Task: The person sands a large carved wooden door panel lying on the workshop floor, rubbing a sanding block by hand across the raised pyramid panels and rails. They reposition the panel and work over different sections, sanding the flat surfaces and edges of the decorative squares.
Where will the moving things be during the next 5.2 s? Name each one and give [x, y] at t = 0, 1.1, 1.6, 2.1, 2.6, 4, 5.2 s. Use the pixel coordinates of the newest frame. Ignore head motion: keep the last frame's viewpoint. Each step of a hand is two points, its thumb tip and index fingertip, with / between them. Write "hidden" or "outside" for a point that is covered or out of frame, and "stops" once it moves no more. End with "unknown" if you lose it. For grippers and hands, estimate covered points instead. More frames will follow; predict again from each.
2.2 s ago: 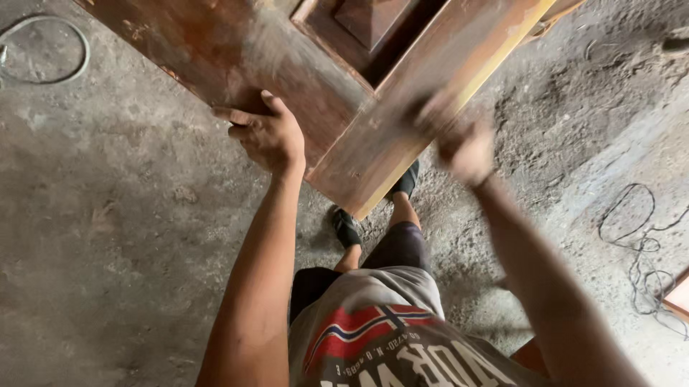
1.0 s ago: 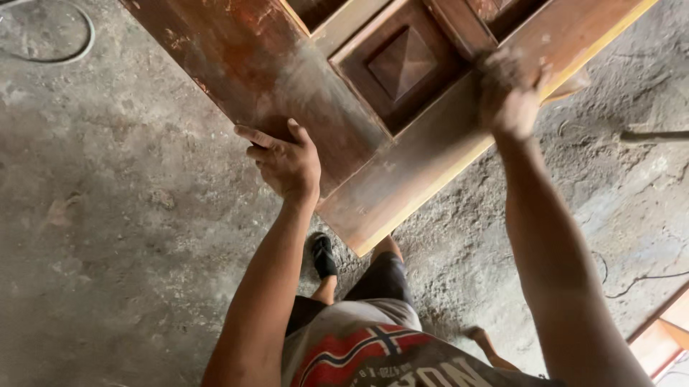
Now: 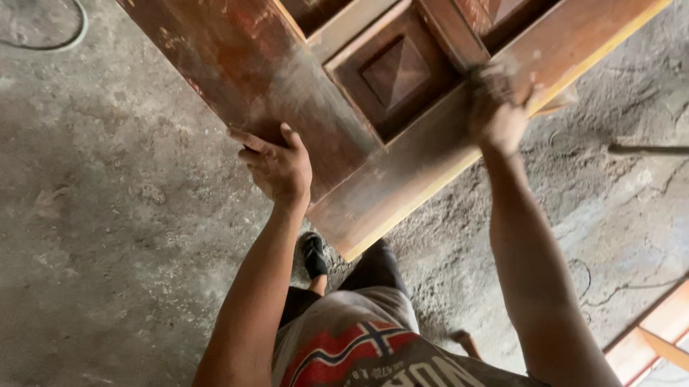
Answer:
yellow and black sanding pad: [490, 82] [470, 61] [460, 63] [443, 47] [503, 75] [469, 61] [338, 83]
left hand: [286, 128]/[226, 132] [276, 138]/[219, 144] [276, 136]/[218, 140] [276, 136]/[220, 142] [274, 137]/[215, 141] [269, 135]/[212, 138] [280, 131]/[220, 137]
right hand: [475, 92]/[472, 71] [440, 52]/[428, 33] [453, 68]/[435, 60] [444, 62]/[432, 46] [491, 95]/[479, 82] [465, 81]/[455, 70] [348, 118]/[340, 102]

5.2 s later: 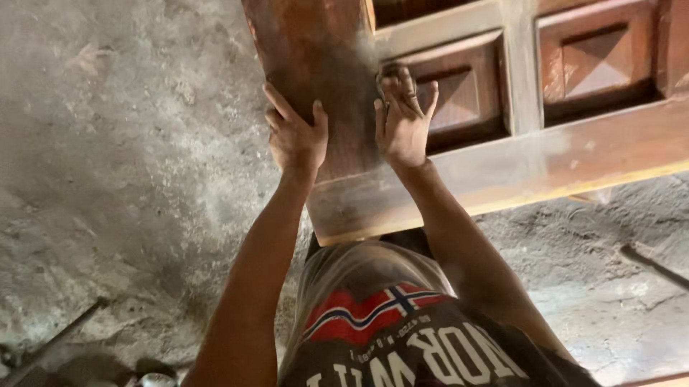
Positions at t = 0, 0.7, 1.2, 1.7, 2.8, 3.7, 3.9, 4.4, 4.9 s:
yellow and black sanding pad: [393, 82] [387, 74] [462, 52] [453, 64] [439, 188] [384, 128] [437, 116] [432, 114] [374, 116]
left hand: [319, 102]/[261, 84] [324, 100]/[265, 82] [326, 97]/[267, 80] [325, 104]/[268, 86] [350, 121]/[307, 91] [397, 152]/[403, 137] [438, 142]/[442, 131] [423, 138]/[437, 128] [381, 138]/[390, 135]
right hand: [387, 120]/[387, 101] [385, 98]/[389, 78] [446, 77]/[445, 60] [442, 58]/[450, 66] [453, 173]/[450, 170] [548, 123]/[591, 101] stops

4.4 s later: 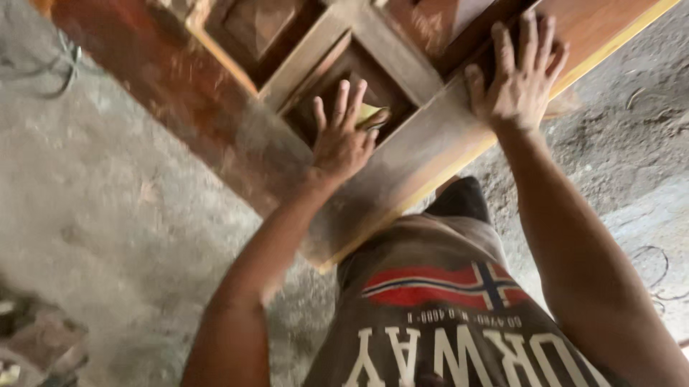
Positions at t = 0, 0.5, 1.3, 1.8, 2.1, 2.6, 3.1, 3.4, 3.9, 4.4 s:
yellow and black sanding pad: [364, 115] [318, 145] [317, 118] [356, 94] [339, 133] [378, 122] [390, 149] [392, 173] [375, 33] [393, 71]
left hand: [367, 139]/[377, 123] [334, 158]/[343, 151] [356, 117]/[356, 91] [373, 111]/[368, 87] [353, 134]/[357, 125] [386, 117]/[380, 128] [365, 146]/[368, 134] [368, 170]/[380, 167] [310, 155]/[271, 152] [304, 159]/[269, 155]
right hand: [476, 65]/[507, 20] [473, 66]/[505, 19] [477, 67]/[507, 22] [475, 66]/[506, 18] [472, 69]/[501, 20] [472, 67]/[504, 20] [407, 184]/[414, 153] [397, 200]/[388, 175] [383, 56]/[367, 43] [396, 77]/[379, 73]

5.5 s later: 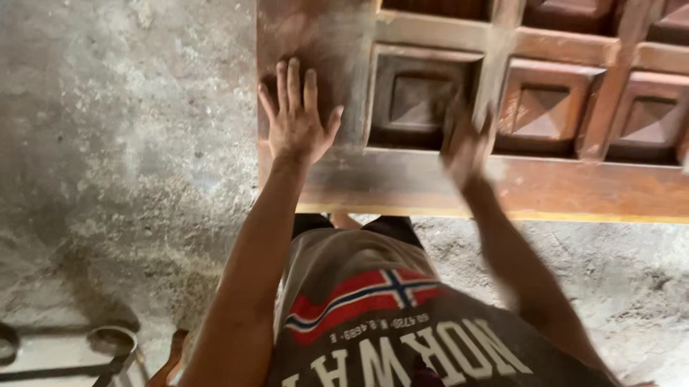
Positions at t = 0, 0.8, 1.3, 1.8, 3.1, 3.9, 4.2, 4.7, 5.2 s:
yellow and black sanding pad: [459, 116] [403, 68] [462, 83] [415, 72] [412, 64] [366, 63] [368, 172] [359, 172] [359, 200]
left hand: [339, 107]/[308, 70] [338, 108]/[308, 70] [342, 108]/[309, 69] [341, 105]/[308, 67] [340, 108]/[310, 69] [330, 104]/[304, 70] [319, 104]/[292, 71] [315, 100]/[286, 63] [315, 101]/[287, 63]
right hand: [462, 118]/[456, 103] [410, 74]/[409, 69] [442, 81]/[440, 69] [401, 76]/[392, 69] [413, 68]/[409, 61] [373, 86]/[375, 68] [371, 188]/[369, 179] [367, 187]/[366, 169] [382, 222]/[388, 199]

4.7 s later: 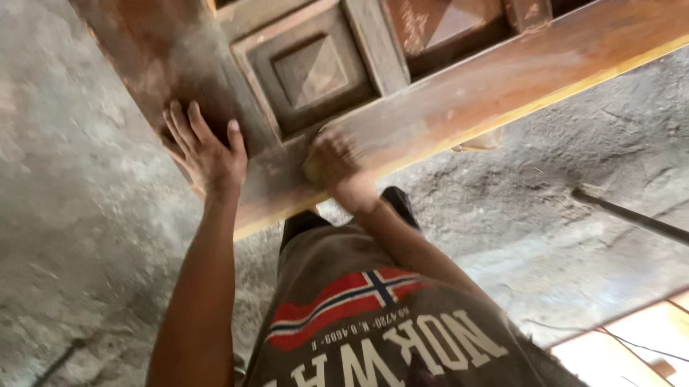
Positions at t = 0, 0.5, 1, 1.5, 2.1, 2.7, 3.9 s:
yellow and black sanding pad: [325, 158] [348, 182] [287, 214] [292, 228] [298, 246] [243, 198] [258, 225]
left hand: [232, 118]/[191, 100] [233, 119]/[191, 99] [236, 114]/[190, 93] [236, 115]/[185, 93] [232, 242]/[239, 213] [243, 210]/[252, 203] [250, 243]/[258, 228]
right hand: [341, 167]/[329, 152] [380, 192]/[375, 167] [357, 198]/[337, 170] unknown

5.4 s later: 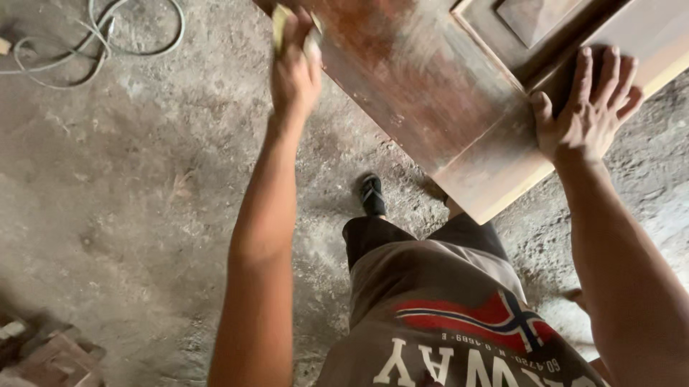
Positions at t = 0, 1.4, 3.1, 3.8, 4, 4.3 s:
yellow and black sanding pad: [293, 28] outside [434, 266] [537, 177] [460, 198] [566, 121]
left hand: [320, 49]/[323, 35] outside [436, 266]/[438, 257] [468, 176]/[482, 156] [513, 114]/[534, 70] [519, 107]/[533, 60]

